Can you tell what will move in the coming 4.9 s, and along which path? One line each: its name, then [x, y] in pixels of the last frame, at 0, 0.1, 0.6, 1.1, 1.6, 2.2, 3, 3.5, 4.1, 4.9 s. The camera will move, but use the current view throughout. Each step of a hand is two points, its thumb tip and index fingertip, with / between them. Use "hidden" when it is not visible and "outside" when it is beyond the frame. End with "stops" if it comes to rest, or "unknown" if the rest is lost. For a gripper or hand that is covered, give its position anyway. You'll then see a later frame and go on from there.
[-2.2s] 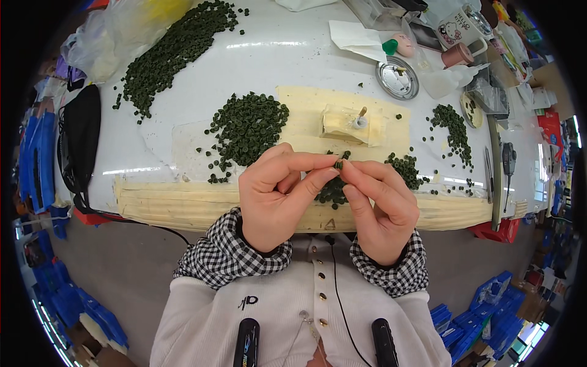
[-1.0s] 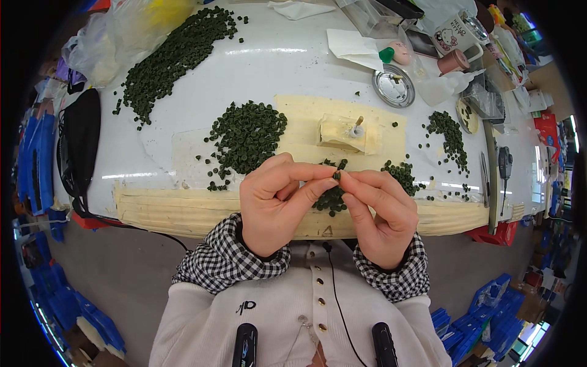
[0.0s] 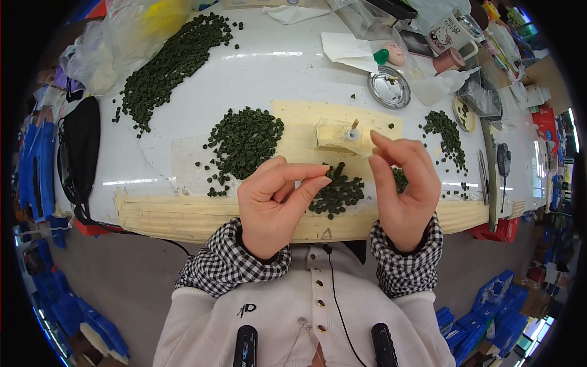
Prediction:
needle tool with wooden handle: [354, 126] [354, 126] [383, 146] [355, 161] [367, 135] [360, 126] stops
small dark green cone piece: [329, 172] [330, 172] [328, 171] [329, 171] [330, 172] [331, 170] [332, 174] [358, 167] [404, 149] hidden
right hand: [374, 160]/[378, 135] [377, 138]/[381, 121] [396, 144]/[403, 136] [357, 158]/[358, 153] [381, 131]/[384, 128] [353, 184]/[352, 165] [343, 197]/[338, 173] [364, 184]/[364, 165] [412, 154]/[416, 152] [415, 150]/[419, 150]

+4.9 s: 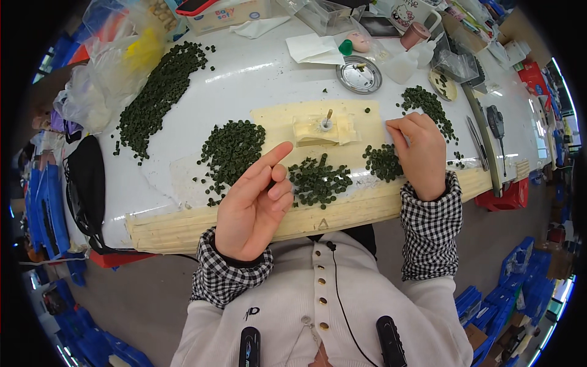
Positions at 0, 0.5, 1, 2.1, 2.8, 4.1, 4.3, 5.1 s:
small dark green disc piece: hidden [396, 124] [328, 171] [318, 172] [310, 171] [315, 173] stops
small dark green cone piece: hidden hidden [299, 169] [313, 175] [307, 171] [312, 174] stops
left hand: [266, 166]/[285, 144] [274, 163]/[292, 157] [285, 172]/[298, 158] [308, 186]/[307, 170] [303, 179]/[304, 166] [304, 186]/[305, 165] stops
right hand: [395, 128]/[399, 128] [402, 131]/[404, 125] [335, 179]/[330, 164] [323, 178]/[323, 167] [321, 188]/[315, 169] [325, 189]/[316, 171] stops

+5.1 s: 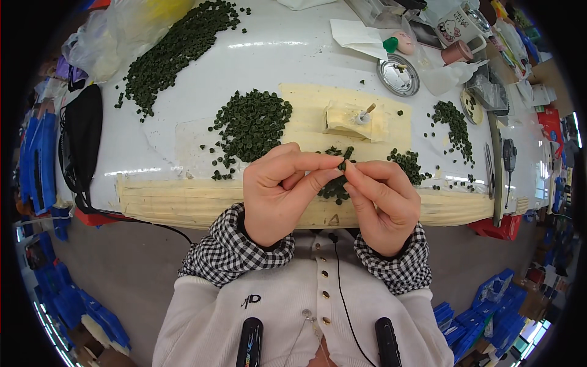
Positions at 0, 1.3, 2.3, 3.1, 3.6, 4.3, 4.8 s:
needle tool with wooden handle: [370, 110] [375, 154] [373, 112] [369, 109] stops
small dark green disc piece: [343, 166] [338, 159] [339, 159] [339, 160] [343, 164] [358, 162] [426, 135]
small dark green cone piece: [341, 166] [336, 159] [337, 159] [337, 160] [341, 164] [358, 162] [426, 135]
left hand: [330, 176]/[334, 157] [327, 169]/[329, 153] [326, 169]/[330, 152] [326, 169]/[330, 152] [329, 173]/[334, 155] [328, 176]/[332, 159] [316, 166]/[315, 161]
right hand: [351, 187]/[347, 164] [384, 146]/[389, 139] [380, 109]/[388, 103] [352, 186]/[345, 159] [354, 188]/[348, 164] [368, 182]/[364, 158] [433, 140]/[436, 133]

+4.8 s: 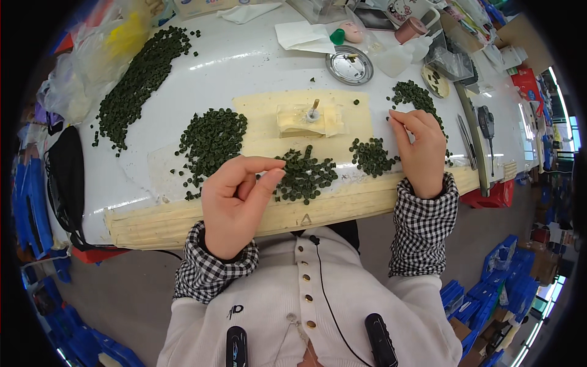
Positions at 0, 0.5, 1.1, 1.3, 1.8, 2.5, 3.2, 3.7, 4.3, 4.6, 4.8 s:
small dark green disc piece: hidden [396, 116] [339, 165] [333, 164] [326, 169] [303, 173] [294, 162] [291, 161] [301, 162] stops
small dark green cone piece: hidden hidden hidden [275, 166] [284, 166] [299, 174] [291, 163] [290, 162] [298, 163] stops
left hand: [274, 172]/[274, 167] [227, 156]/[246, 144] [255, 161]/[277, 146] [264, 171]/[275, 156] [271, 170]/[284, 153] [283, 174]/[296, 168] [275, 159]/[290, 161] [277, 157]/[289, 157] [290, 175]/[290, 158] stops
right hand: [397, 122]/[398, 114] [401, 124]/[406, 123] [344, 172]/[338, 158] [337, 171]/[329, 156] [328, 178]/[324, 164] [312, 178]/[312, 167] [307, 180]/[302, 161] [303, 183]/[297, 161] [310, 182]/[303, 160] stops

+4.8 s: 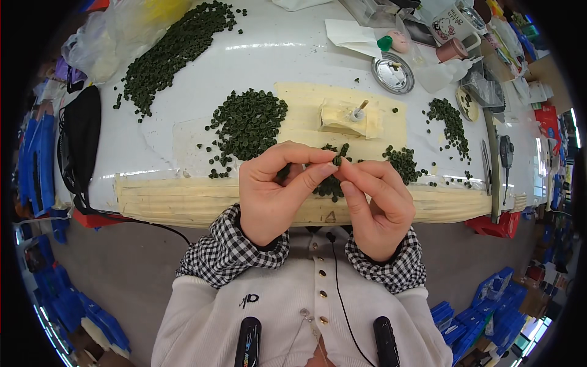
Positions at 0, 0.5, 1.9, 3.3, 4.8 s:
needle tool with wooden handle: [363, 106] [363, 106] [391, 122] [360, 111] [364, 107]
small dark green disc piece: [338, 161] [339, 163] [327, 153] [327, 153] [334, 158]
small dark green cone piece: [336, 161] [337, 163] [325, 153] [325, 153] [332, 159]
left hand: [326, 169]/[328, 152] [324, 172]/[329, 157] [317, 162]/[317, 148] [317, 162]/[316, 150] [321, 168]/[322, 155]
right hand: [344, 184]/[344, 161] [348, 183]/[344, 161] [403, 122]/[409, 112] [372, 107]/[376, 99] [347, 180]/[338, 155]

